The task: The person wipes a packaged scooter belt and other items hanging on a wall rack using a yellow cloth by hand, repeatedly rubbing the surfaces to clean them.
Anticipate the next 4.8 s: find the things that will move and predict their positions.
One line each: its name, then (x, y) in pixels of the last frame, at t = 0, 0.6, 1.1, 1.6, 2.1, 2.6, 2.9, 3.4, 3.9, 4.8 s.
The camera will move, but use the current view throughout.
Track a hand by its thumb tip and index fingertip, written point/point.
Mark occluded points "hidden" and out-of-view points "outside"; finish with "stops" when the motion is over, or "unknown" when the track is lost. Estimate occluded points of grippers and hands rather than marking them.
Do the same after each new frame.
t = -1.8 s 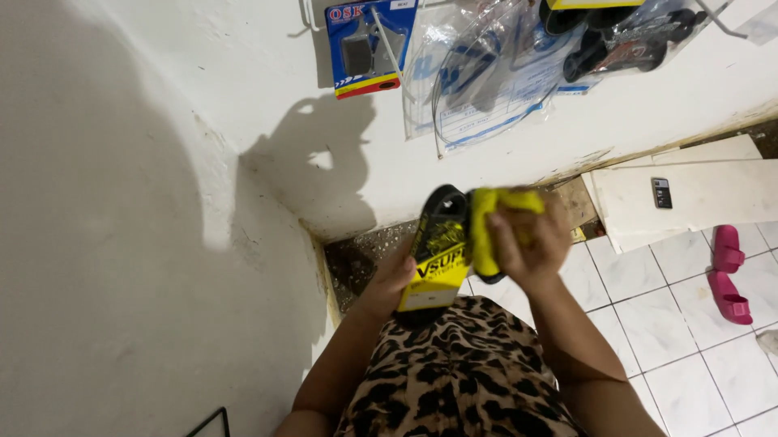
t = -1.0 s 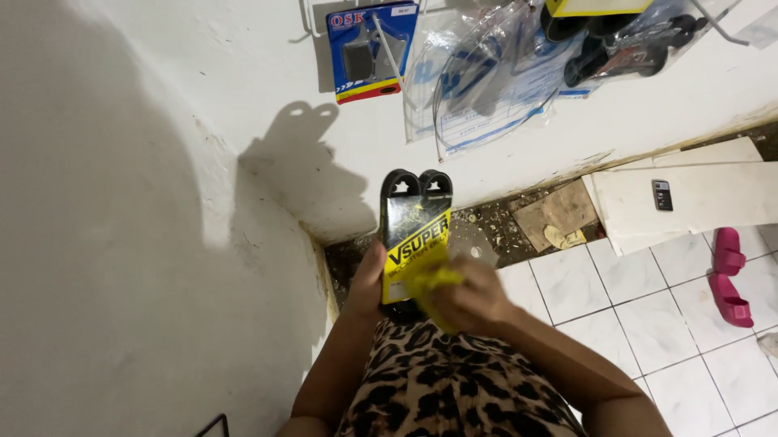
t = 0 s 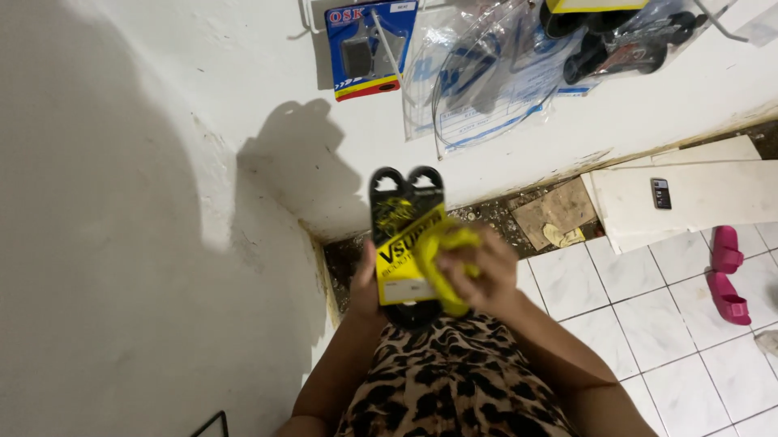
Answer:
scooter belt in yellow and black sleeve: (410, 246) (402, 238) (416, 247) (426, 255) (430, 256) (438, 260) (421, 243) (420, 245) (422, 245) (426, 256)
yellow cloth: (444, 261) (429, 275) (439, 262) (452, 244) (461, 233) (468, 231) (433, 275) (426, 283) (427, 280) (431, 244)
left hand: (366, 248)/(401, 246) (364, 245)/(392, 231) (382, 255)/(401, 231) (395, 257)/(404, 227) (402, 262)/(407, 233) (419, 269)/(428, 232) (370, 251)/(400, 234) (365, 250)/(402, 252) (381, 255)/(400, 238) (403, 255)/(417, 232)
right hand: (442, 256)/(444, 253) (422, 275)/(426, 273) (447, 263)/(448, 256) (447, 240)/(453, 239) (450, 228)/(459, 229) (461, 218)/(470, 223) (426, 269)/(436, 272) (422, 275)/(431, 278) (425, 271)/(434, 274) (430, 236)/(438, 238)

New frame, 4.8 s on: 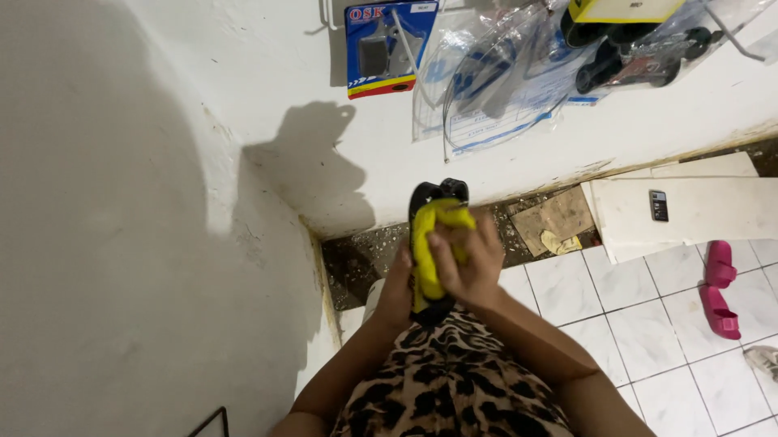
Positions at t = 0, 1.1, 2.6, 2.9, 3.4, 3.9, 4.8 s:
scooter belt in yellow and black sleeve: (428, 252) (426, 251) (441, 261) (417, 239) (403, 235) (390, 225) (375, 217)
yellow cloth: (434, 240) (436, 233) (444, 226) (419, 289) (406, 296) (404, 289) (415, 278)
left hand: (405, 250)/(419, 228) (399, 248)/(421, 226) (404, 247)/(430, 237) (385, 236)/(418, 226) (369, 236)/(397, 231) (355, 233)/(389, 227) (341, 236)/(359, 214)
right hand: (433, 231)/(441, 234) (433, 225)/(440, 227) (439, 212)/(444, 210) (412, 281)/(422, 284) (408, 285)/(415, 289) (405, 280)/(411, 284) (414, 272)/(422, 274)

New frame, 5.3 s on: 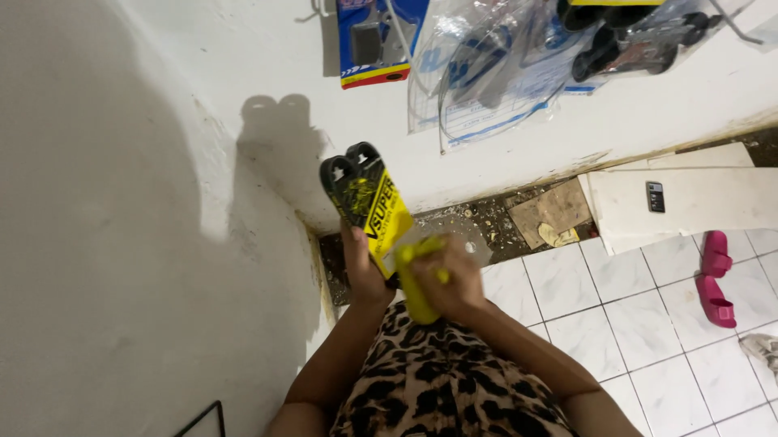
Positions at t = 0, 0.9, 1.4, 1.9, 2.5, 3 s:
scooter belt in yellow and black sleeve: (372, 215) (365, 204) (396, 224) (399, 222) (404, 225) (417, 230)
yellow cloth: (418, 276) (411, 263) (443, 243) (430, 248) (429, 245) (448, 225)
left hand: (353, 226)/(346, 198) (351, 226)/(350, 197) (356, 239)/(364, 207) (359, 230)/(389, 209) (362, 228)/(395, 233) (389, 230)/(411, 210)
right hand: (416, 263)/(427, 269) (406, 262)/(415, 243) (430, 237)/(448, 216) (426, 240)/(440, 231) (427, 232)/(441, 219) (453, 211)/(462, 207)

